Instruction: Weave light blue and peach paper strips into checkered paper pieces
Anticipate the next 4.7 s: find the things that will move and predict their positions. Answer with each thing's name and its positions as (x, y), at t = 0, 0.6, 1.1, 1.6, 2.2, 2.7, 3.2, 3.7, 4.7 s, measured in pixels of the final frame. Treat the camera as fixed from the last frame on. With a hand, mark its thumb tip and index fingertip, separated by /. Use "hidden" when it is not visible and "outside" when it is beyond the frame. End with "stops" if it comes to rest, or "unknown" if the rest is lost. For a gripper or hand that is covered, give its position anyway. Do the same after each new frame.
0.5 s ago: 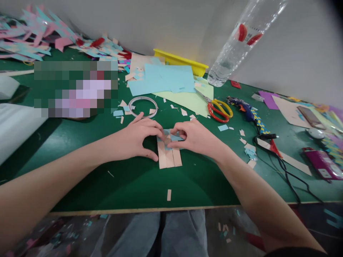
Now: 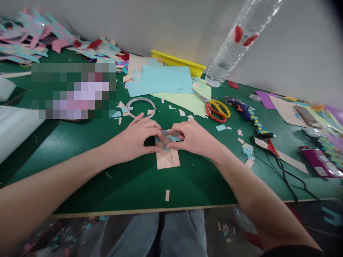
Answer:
left hand: (164, 150)/(160, 143) (161, 151)/(163, 144) (163, 151)/(161, 150) (162, 154)/(161, 151) (162, 154)/(164, 148) (161, 153)/(168, 145) (162, 153)/(168, 147) (162, 152)/(162, 148) (158, 150)/(163, 152)
right hand: (166, 146)/(173, 140) (170, 133)/(171, 136) (167, 143)/(167, 145) (170, 143)/(171, 144) (185, 156)/(184, 143) (184, 145)/(181, 147) (186, 147)/(184, 151) (177, 151)/(173, 147) (176, 150)/(173, 149)

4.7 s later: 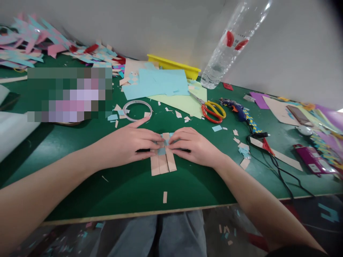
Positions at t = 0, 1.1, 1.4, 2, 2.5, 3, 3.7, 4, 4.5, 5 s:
left hand: (155, 152)/(160, 154) (158, 168)/(162, 151) (158, 168)/(161, 151) (155, 166)/(156, 151) (155, 165)/(155, 152) (153, 166)/(155, 153) (151, 161)/(157, 152) stops
right hand: (173, 151)/(169, 151) (172, 156)/(165, 151) (169, 157)/(160, 149) (163, 148)/(162, 148) (162, 150)/(160, 146) (163, 149)/(159, 148) (162, 156)/(156, 143) (165, 158)/(157, 147) (164, 152)/(157, 144) (164, 151)/(157, 141)

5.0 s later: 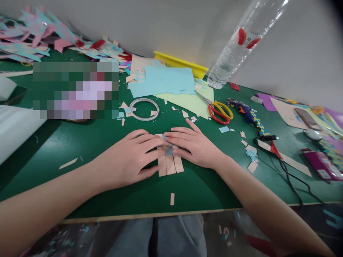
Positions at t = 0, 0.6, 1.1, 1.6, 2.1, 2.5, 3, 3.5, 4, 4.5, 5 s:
left hand: (159, 162)/(166, 156) (160, 163)/(170, 151) (160, 163)/(168, 152) (159, 163)/(168, 152) (159, 163)/(166, 156) (161, 163)/(169, 153) (161, 164)/(169, 156) (161, 164)/(172, 155) (163, 165)/(170, 154) (164, 169)/(171, 153) (161, 156)/(166, 145)
right hand: (173, 151)/(164, 141) (178, 146)/(172, 142) (175, 154)/(174, 156) (172, 176)/(171, 170) (173, 162)/(170, 157) (177, 147)/(170, 145) (175, 148)/(170, 144) (175, 148)/(169, 136) (173, 155)/(165, 140) (172, 158)/(163, 144) (187, 145)/(178, 136)

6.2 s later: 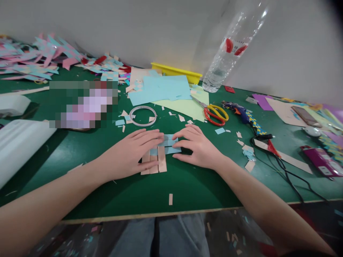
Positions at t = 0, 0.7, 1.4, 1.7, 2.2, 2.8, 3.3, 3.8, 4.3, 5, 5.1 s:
left hand: (158, 162)/(166, 142) (160, 161)/(165, 147) (154, 143)/(155, 145) (154, 143)/(153, 145) (156, 145)/(155, 145) (156, 145)/(156, 146) (157, 147)/(155, 146) (153, 149)/(155, 151) (154, 150)/(158, 150) (154, 152)/(157, 153) (153, 152)/(157, 153)
right hand: (174, 155)/(175, 150) (177, 143)/(175, 145) (174, 159)/(179, 160) (174, 153)/(174, 149) (172, 147)/(167, 149) (172, 144)/(170, 149) (172, 144)/(171, 149) (174, 145)/(169, 148) (174, 149)/(172, 149) (174, 150)/(174, 152) (174, 150)/(174, 151)

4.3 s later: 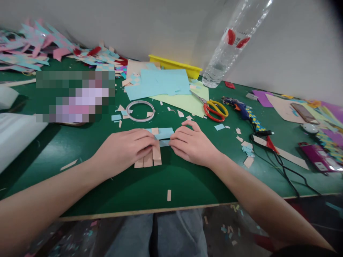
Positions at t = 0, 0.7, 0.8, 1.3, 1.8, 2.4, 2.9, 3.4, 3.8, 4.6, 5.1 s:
left hand: (152, 146)/(157, 146) (152, 148)/(155, 149) (151, 147)/(155, 149) (155, 154)/(153, 153) (155, 161)/(156, 153) (153, 155)/(157, 150) (151, 150)/(152, 151) (153, 152)/(156, 154) (155, 155)/(154, 156) (150, 147)/(154, 123) (150, 154)/(155, 130)
right hand: (173, 144)/(170, 145) (172, 146)/(173, 148) (172, 146)/(172, 148) (172, 146)/(173, 148) (172, 147)/(172, 148) (172, 147)/(171, 148) (172, 148)/(171, 149) (172, 146)/(172, 148) (150, 158)/(155, 123) (143, 168)/(153, 129) (143, 174)/(153, 131)

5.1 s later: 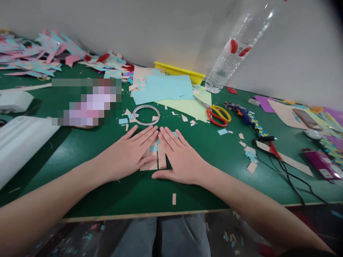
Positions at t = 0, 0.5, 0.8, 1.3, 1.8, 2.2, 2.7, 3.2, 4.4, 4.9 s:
left hand: (156, 157)/(161, 134) (157, 157)/(159, 133) (150, 138)/(154, 133) (150, 143)/(151, 144) (152, 156)/(149, 145) (153, 157)/(154, 145) (156, 158)/(156, 138) (152, 143)/(152, 130) (153, 146)/(159, 139) (153, 148)/(159, 139)
right hand: (150, 178)/(159, 135) (149, 190)/(155, 140) (149, 186)/(156, 140) (149, 186)/(155, 140) unknown

